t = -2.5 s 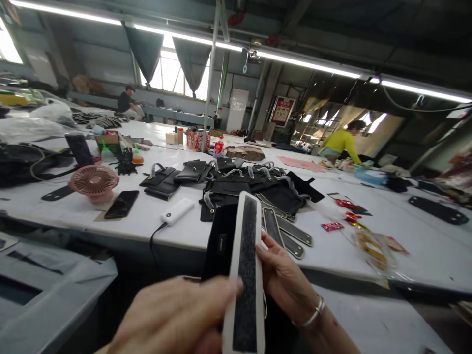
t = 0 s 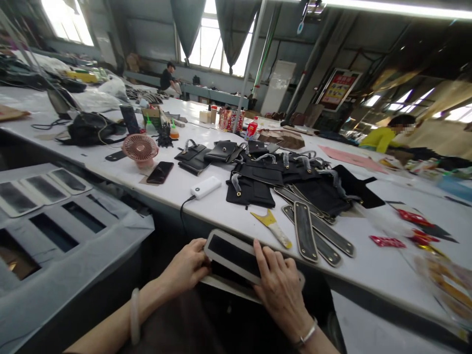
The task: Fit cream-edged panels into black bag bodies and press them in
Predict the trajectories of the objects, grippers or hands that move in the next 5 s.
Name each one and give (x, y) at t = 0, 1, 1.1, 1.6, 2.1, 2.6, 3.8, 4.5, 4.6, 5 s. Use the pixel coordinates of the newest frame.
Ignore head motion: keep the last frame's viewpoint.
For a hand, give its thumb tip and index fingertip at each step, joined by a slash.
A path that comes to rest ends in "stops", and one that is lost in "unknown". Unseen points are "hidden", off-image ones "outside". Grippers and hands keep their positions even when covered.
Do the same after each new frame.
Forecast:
cream-edged panel with black lining: (247, 263) (234, 275) (234, 275) (235, 275) (233, 275) (232, 276) (225, 273) (225, 269) stops
black bag body with cream rim: (235, 294) (220, 298) (220, 299) (222, 299) (220, 298) (218, 298) (208, 292) (208, 288) stops
left hand: (206, 269)/(210, 272) (195, 245)/(209, 247) (195, 246)/(209, 247) (196, 246)/(210, 247) (198, 247)/(211, 247) (196, 247)/(211, 247) (195, 245)/(209, 246) (192, 245)/(208, 244) (194, 247)/(208, 245) (203, 255)/(209, 244)
right hand: (259, 278)/(256, 240) (252, 299)/(235, 261) (252, 302)/(234, 262) (250, 298)/(234, 273) (249, 296)/(230, 271) (241, 296)/(228, 272) (228, 282)/(214, 274) (224, 267)/(209, 259) (224, 268)/(209, 260) (221, 271)/(202, 263)

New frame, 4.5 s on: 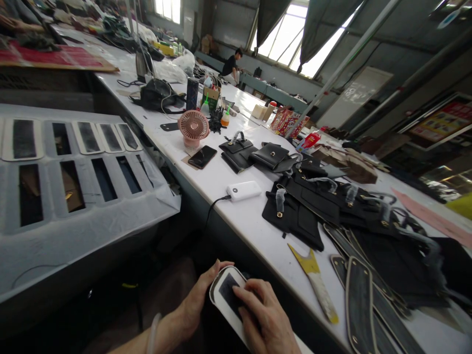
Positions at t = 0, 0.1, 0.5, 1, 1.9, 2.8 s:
cream-edged panel with black lining: (249, 317) (250, 317) (251, 316) (251, 314) (272, 341) (263, 333)
black bag body with cream rim: (225, 334) (226, 334) (226, 333) (226, 335) outside outside
left hand: (217, 260)/(233, 265) (220, 265)/(233, 266) (228, 282)/(235, 266) (227, 273)/(235, 265) outside/(288, 353) outside
right hand: (247, 309)/(233, 290) (247, 310)/(232, 291) (242, 312)/(223, 290) (252, 323)/(241, 294) (293, 326)/(287, 315) (283, 308)/(279, 312)

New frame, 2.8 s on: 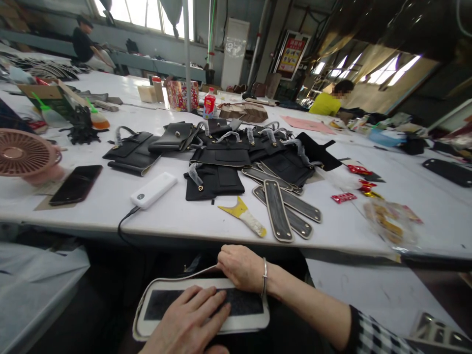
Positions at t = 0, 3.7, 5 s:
black bag body with cream rim: (210, 340) (203, 275) (219, 342)
left hand: (229, 352)/(232, 307) (276, 345)/(273, 315) (255, 281)/(262, 292)
right hand: (218, 266)/(220, 270) (270, 281)/(259, 289) (265, 297)/(257, 308)

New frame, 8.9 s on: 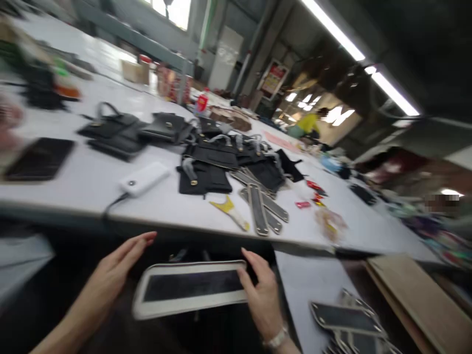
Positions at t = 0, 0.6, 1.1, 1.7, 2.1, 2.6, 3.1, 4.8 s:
black bag body with cream rim: (195, 323) (196, 263) (194, 263) (187, 266) (190, 264) (192, 264) (195, 264) (196, 321)
right hand: (235, 269)/(235, 253) (149, 305)/(134, 291) (145, 306)/(131, 302) (144, 305)/(132, 309) (144, 306)/(131, 306) (150, 306)/(132, 295) (150, 307)/(135, 294) (223, 251)/(220, 266)

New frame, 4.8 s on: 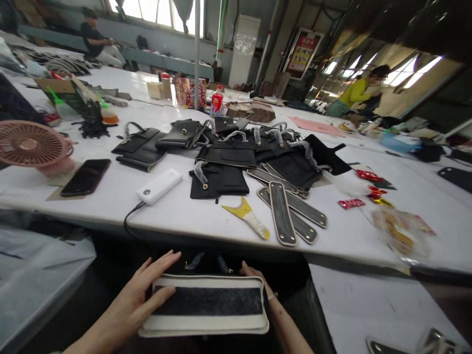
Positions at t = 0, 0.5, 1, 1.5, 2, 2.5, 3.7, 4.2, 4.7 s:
cream-edged panel with black lining: (206, 302) (208, 299) (207, 301) (204, 304) (209, 302) (204, 301) (204, 304) (200, 305) (192, 311)
black bag body with cream rim: (206, 342) (226, 334) (226, 337) (214, 344) (211, 344) (202, 342) (181, 338) (162, 300) (151, 294)
left hand: (170, 286)/(179, 256) (236, 279)/(244, 284) (236, 284)/(243, 288) (235, 289)/(242, 288) (217, 283)/(233, 276) (188, 290)/(199, 283) (187, 268)/(189, 281) (190, 266)/(190, 275) (176, 257)/(172, 267)

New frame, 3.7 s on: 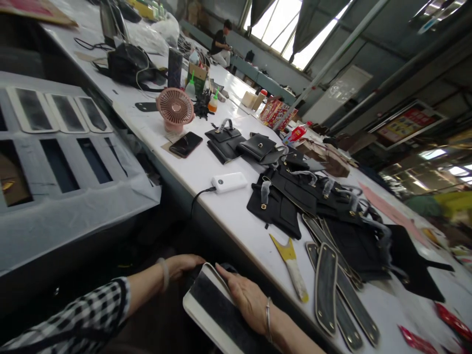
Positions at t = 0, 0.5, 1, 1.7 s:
cream-edged panel with black lining: (227, 317) (225, 315) (226, 318) (240, 324)
black bag body with cream rim: (199, 329) (194, 279) (197, 271) (241, 294)
left hand: (215, 266)/(210, 278) (215, 264)/(211, 273) (220, 252)/(212, 258) (224, 278)/(219, 284)
right hand: (229, 278)/(217, 266) (215, 265)/(202, 255) (213, 271)/(203, 253) (270, 323)/(252, 300)

